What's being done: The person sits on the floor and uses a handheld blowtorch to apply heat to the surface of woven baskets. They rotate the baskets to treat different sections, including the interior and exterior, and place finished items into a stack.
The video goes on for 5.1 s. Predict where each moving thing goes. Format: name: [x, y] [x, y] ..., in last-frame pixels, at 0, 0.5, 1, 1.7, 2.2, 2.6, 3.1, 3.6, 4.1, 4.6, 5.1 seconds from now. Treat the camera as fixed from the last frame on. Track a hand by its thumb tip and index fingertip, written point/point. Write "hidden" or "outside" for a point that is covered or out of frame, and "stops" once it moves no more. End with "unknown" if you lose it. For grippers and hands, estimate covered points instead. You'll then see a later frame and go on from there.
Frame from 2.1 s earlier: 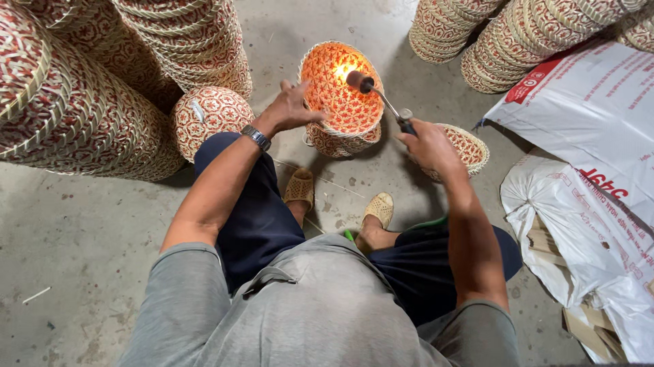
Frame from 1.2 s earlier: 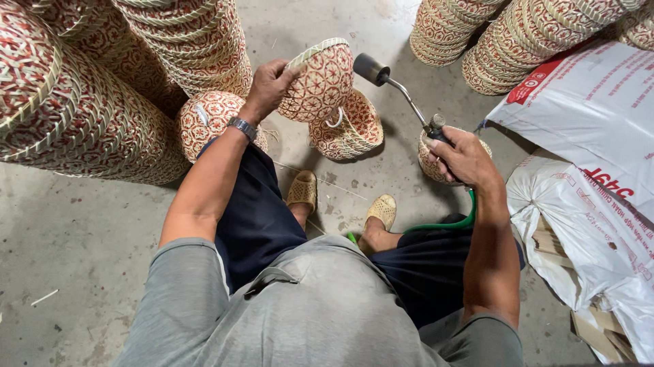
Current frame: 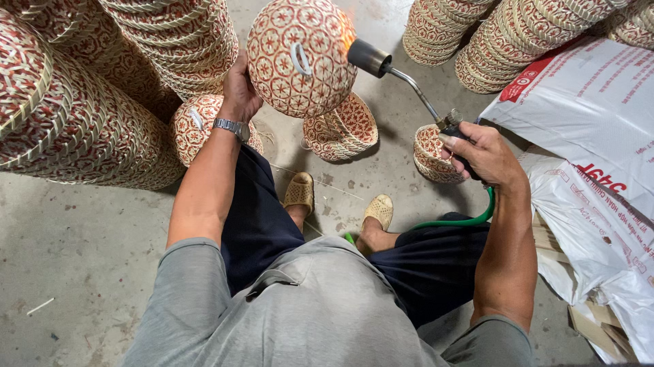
red and cream woven basket: [301, 57] [302, 48] [295, 43] [313, 59] [308, 61] [296, 60] [302, 52] [300, 43] [307, 59] [316, 54] [307, 50]
blowtorch with green hose: [418, 92] [408, 104] [404, 99] [406, 80] [389, 99] [382, 114] [389, 98] [420, 99] [433, 82] [393, 111] [428, 95]
left hand: [240, 49]/[265, 45] [246, 55]/[267, 44] [235, 31]/[255, 37] [281, 54]/[293, 68] [281, 65]/[292, 59] [261, 66]/[271, 52] [261, 61]/[269, 52] [237, 48]/[247, 33] [255, 32]/[269, 36] [276, 40]/[285, 37] [255, 38]/[267, 37]
right hand: [446, 139]/[444, 152] [434, 149]/[429, 150] [435, 146]/[431, 152] [428, 122]/[432, 131] [412, 136]/[423, 139] [412, 153]/[420, 165] [416, 139]/[422, 148] [450, 145]/[445, 151] [465, 128]/[459, 135] [429, 148]/[427, 142] [455, 137]/[454, 148]

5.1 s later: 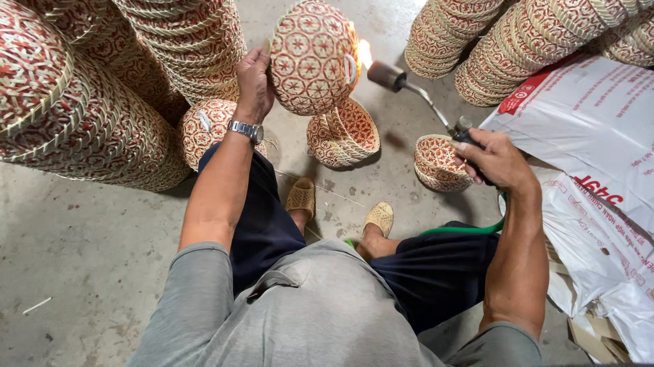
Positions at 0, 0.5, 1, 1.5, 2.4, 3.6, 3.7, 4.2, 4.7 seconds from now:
red and cream woven basket: [314, 58] [315, 54] [333, 69] [323, 63] [327, 61] [369, 144] [365, 142] [345, 87] [323, 64]
blowtorch with green hose: [430, 103] [419, 118] [402, 89] [423, 102] [423, 71] [420, 76] [421, 78] [384, 99] [362, 126]
left hand: [263, 45]/[275, 45] [264, 50]/[273, 45] [302, 56]/[310, 50] [315, 70]/[318, 68] [323, 122]/[326, 116] [338, 108]/[339, 106] [325, 111]/[328, 113] [312, 99]/[310, 93] [298, 96]/[280, 84]
right hand: [457, 145]/[455, 155] [444, 152]/[441, 159] [430, 130]/[436, 141] [447, 146]/[455, 158] [441, 114]/[449, 127] [414, 129]/[432, 130] [420, 124]/[436, 131] [392, 137]/[405, 142] [381, 158]/[390, 152]

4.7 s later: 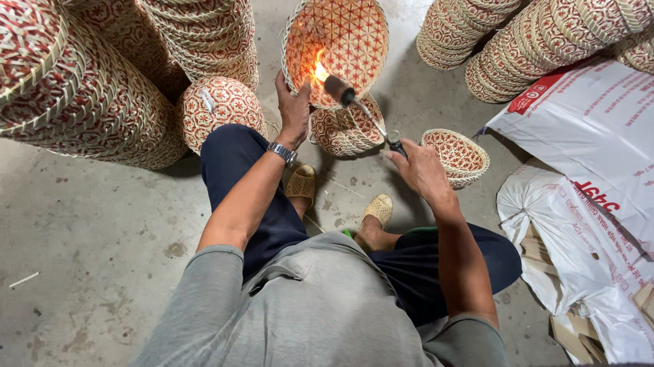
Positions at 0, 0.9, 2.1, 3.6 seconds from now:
red and cream woven basket: [335, 49] [314, 40] [325, 50] [197, 96]
blowtorch with green hose: [372, 118] [395, 117] [431, 106] [435, 87]
left hand: [307, 81]/[289, 67] [293, 74]/[269, 63] [285, 52]/[290, 56] [168, 143]/[131, 126]
right hand: [389, 153]/[399, 148] [407, 158]/[418, 163] [444, 146]/[445, 158] [435, 131]/[435, 145]

